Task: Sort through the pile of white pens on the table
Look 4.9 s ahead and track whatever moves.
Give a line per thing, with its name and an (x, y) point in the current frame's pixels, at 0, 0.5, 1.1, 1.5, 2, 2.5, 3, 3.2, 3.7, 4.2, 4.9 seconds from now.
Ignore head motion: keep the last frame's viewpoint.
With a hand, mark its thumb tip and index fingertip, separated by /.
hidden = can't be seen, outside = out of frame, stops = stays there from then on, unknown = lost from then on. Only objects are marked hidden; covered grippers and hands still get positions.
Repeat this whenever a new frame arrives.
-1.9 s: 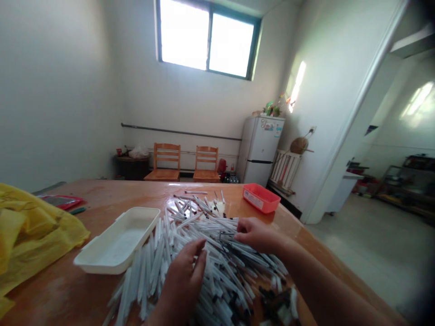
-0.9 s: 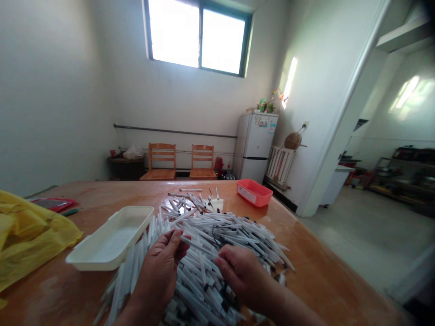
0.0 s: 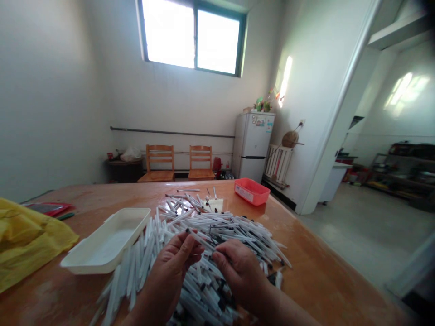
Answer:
white pen: (202, 243) (216, 246) (208, 245) (206, 248) (205, 250) (204, 250) (204, 250) (205, 252) (200, 248) (162, 229) hidden
left hand: (195, 238)/(200, 235) (207, 259)/(212, 243) (201, 242)/(204, 238) (197, 239)/(198, 242) (197, 239)/(199, 244) (196, 240)/(198, 243) (197, 239)/(198, 243) (197, 240)/(197, 245) (195, 239)/(194, 245) (174, 233)/(173, 224) (190, 255)/(201, 248)
right hand: (215, 258)/(214, 262) (229, 244)/(226, 261) (221, 245)/(222, 259) (219, 248)/(218, 264) (215, 252)/(218, 259) (214, 252)/(216, 259) (215, 250)/(215, 261) (214, 258)/(217, 263) (218, 255)/(218, 252) (229, 249)/(231, 250) (225, 220)/(225, 223)

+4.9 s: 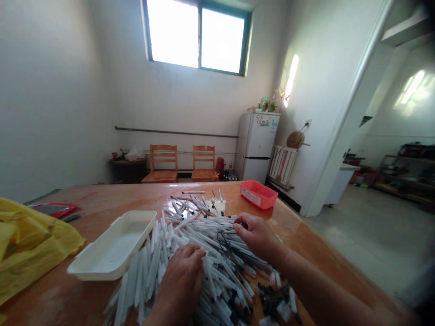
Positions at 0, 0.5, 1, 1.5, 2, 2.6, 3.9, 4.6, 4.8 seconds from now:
white pen: hidden (202, 209) (202, 209) (208, 254) (209, 259) (209, 261) (157, 226) (241, 263) (237, 265)
left hand: (201, 264)/(211, 256) (195, 266)/(205, 259) (195, 249)/(197, 241) (201, 248)/(204, 246) (203, 247)/(202, 254) (204, 248)/(201, 255) (178, 238)/(175, 234) (243, 277)/(245, 280) (237, 277)/(239, 289)
right hand: (237, 227)/(236, 230) (208, 208)/(212, 207) (208, 214)/(211, 215) (226, 254)/(221, 277) (219, 272)/(226, 276) (220, 271)/(221, 279) (235, 259)/(238, 265) (247, 243)/(242, 255) (270, 227)/(267, 237)

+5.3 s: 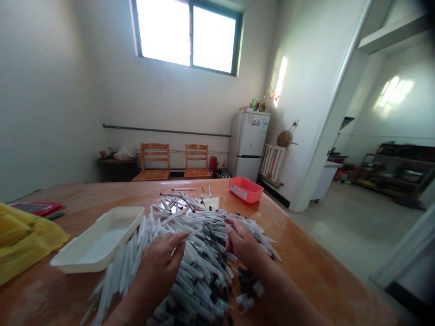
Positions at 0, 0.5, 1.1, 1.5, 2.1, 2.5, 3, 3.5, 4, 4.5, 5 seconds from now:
white pen: (190, 235) (165, 223) hidden hidden hidden hidden hidden hidden hidden hidden hidden
white pen: hidden hidden hidden hidden hidden hidden (206, 191) (205, 194) (186, 234) (183, 245) (174, 223)
pile of white pens: (192, 254) (192, 254) (191, 253) (193, 251) (193, 249) (191, 246) (192, 251) stops
left hand: (184, 244)/(191, 235) (164, 241)/(171, 229) (176, 247)/(183, 243) (178, 249)/(185, 245) (176, 246)/(181, 243) (187, 249)/(190, 251) (189, 256)/(193, 250) (189, 254)/(191, 247) (177, 232)/(183, 226) (173, 230)/(175, 236) (180, 237)/(183, 229)
right hand: (226, 225)/(222, 222) (187, 259)/(192, 241) (206, 261)/(207, 254) (217, 269)/(214, 262) (191, 269)/(185, 257) (199, 255)/(196, 250) (211, 197)/(213, 195) (208, 198)/(211, 197) (197, 244)/(200, 242) (190, 260)/(192, 275) (207, 245)/(204, 246)

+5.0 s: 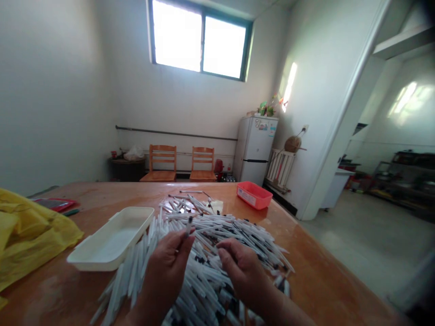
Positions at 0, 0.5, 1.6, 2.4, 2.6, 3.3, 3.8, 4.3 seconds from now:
white pen: (188, 227) (220, 253) (220, 255) (221, 257) (219, 255) (218, 254) (199, 245) (202, 246)
left hand: (193, 242)/(196, 234) (212, 263)/(216, 256) (212, 266)/(217, 261) (211, 268)/(219, 261) (211, 268)/(219, 259) (208, 261)/(212, 241) (203, 242)/(206, 241) (202, 242)/(205, 245)
right hand: (221, 252)/(217, 253) (228, 245)/(234, 262) (228, 250)/(236, 265) (230, 247)/(234, 262) (228, 246)/(234, 266) (229, 246)/(234, 258) (219, 254)/(221, 257) (221, 247)/(219, 261)

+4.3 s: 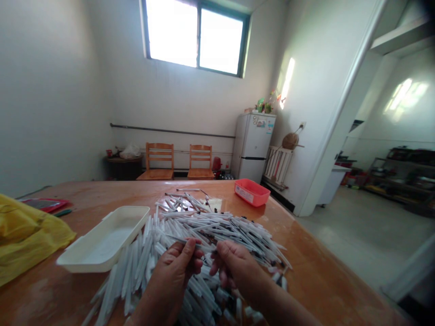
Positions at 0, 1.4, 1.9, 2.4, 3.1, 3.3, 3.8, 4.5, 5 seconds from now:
white pen: (197, 245) (168, 232) (180, 233) hidden hidden hidden hidden hidden hidden
white pen: hidden hidden hidden hidden hidden hidden hidden (193, 200) (194, 248)
pile of white pens: (197, 257) (197, 257) (197, 257) (196, 254) (194, 248) stops
left hand: (197, 241)/(201, 244) (173, 230)/(175, 233) (183, 243)/(187, 227) (200, 256)/(206, 248) outside/(233, 282) (213, 288)/(219, 255) (216, 275)/(217, 261) (208, 266)/(209, 254) (177, 233)/(185, 229)
right hand: (217, 245)/(215, 260) (223, 253)/(223, 258) (198, 315)/(196, 289) (208, 275)/(200, 263) (231, 234)/(227, 228) (236, 229)/(231, 224) (214, 208)/(214, 210) (198, 205)/(200, 205) (203, 258)/(203, 260)

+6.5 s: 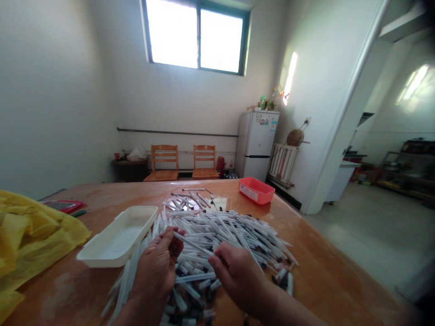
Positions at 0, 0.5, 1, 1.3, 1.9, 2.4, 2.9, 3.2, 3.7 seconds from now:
white pen: (192, 244) (192, 244) (199, 241) (162, 230) (216, 240) (218, 245) stops
left hand: (174, 231)/(175, 229) (172, 229)/(175, 228) (197, 234)/(202, 232) (173, 224)/(174, 230) (209, 251)/(212, 241) (210, 256)/(213, 249) (208, 256)/(212, 251) (208, 255)/(213, 251) (205, 256)/(210, 251)
right hand: (213, 259)/(216, 268) (212, 257)/(215, 271) (216, 248)/(211, 269) (212, 263)/(215, 273) (232, 234)/(231, 252) (227, 244)/(229, 249) (227, 241)/(231, 259) (226, 244)/(229, 255) (225, 246)/(223, 239)

